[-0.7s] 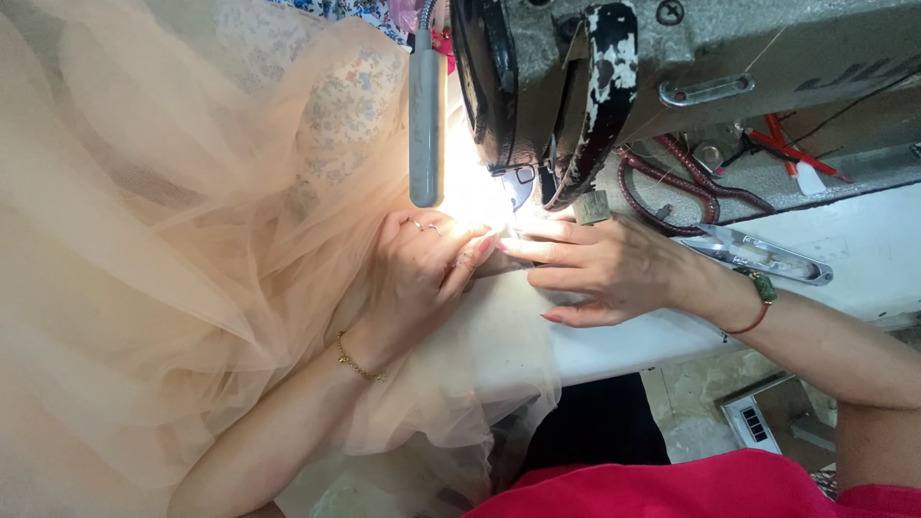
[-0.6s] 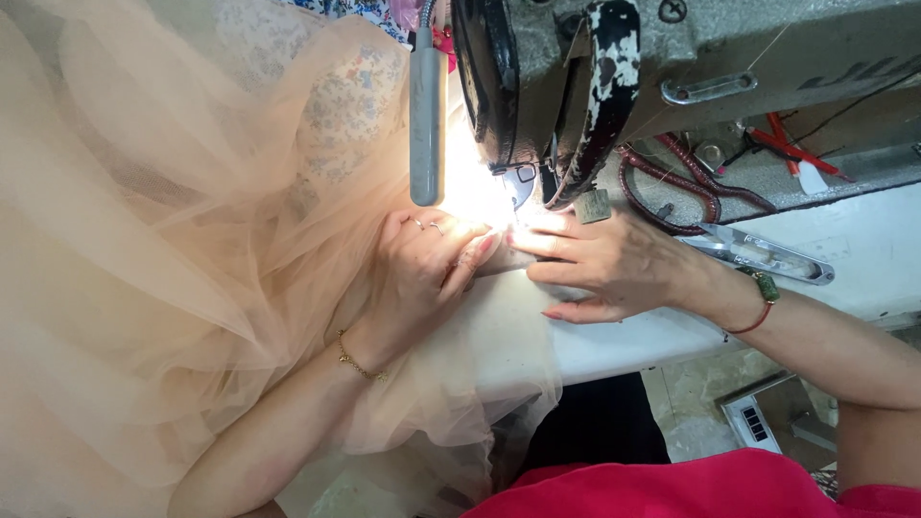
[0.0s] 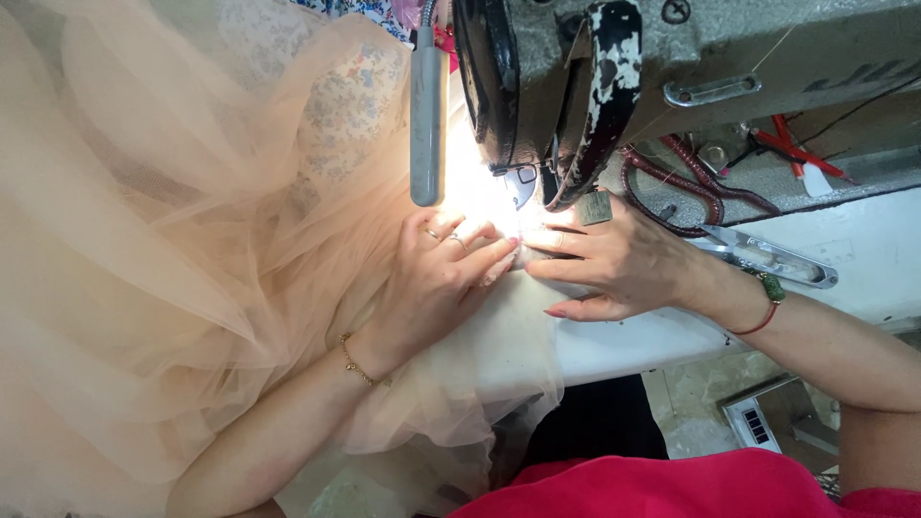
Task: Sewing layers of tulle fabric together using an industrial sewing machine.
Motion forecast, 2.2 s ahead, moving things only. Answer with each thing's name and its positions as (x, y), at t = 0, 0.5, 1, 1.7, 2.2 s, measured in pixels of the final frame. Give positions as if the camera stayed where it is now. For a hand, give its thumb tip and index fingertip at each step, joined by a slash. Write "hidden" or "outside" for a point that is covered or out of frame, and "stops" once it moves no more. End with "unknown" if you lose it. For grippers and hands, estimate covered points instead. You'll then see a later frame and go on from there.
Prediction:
peach tulle fabric: (239, 258) (242, 258) (241, 255) (242, 237) (240, 231)
left hand: (505, 269)/(518, 242) (514, 279)/(517, 243) (500, 279)/(507, 248) (498, 269)/(503, 232) (493, 254)/(503, 225)
right hand: (554, 313)/(534, 267) (554, 300)/(538, 257) (542, 283)/(529, 222) (536, 273)/(520, 199) (537, 272)/(522, 205)

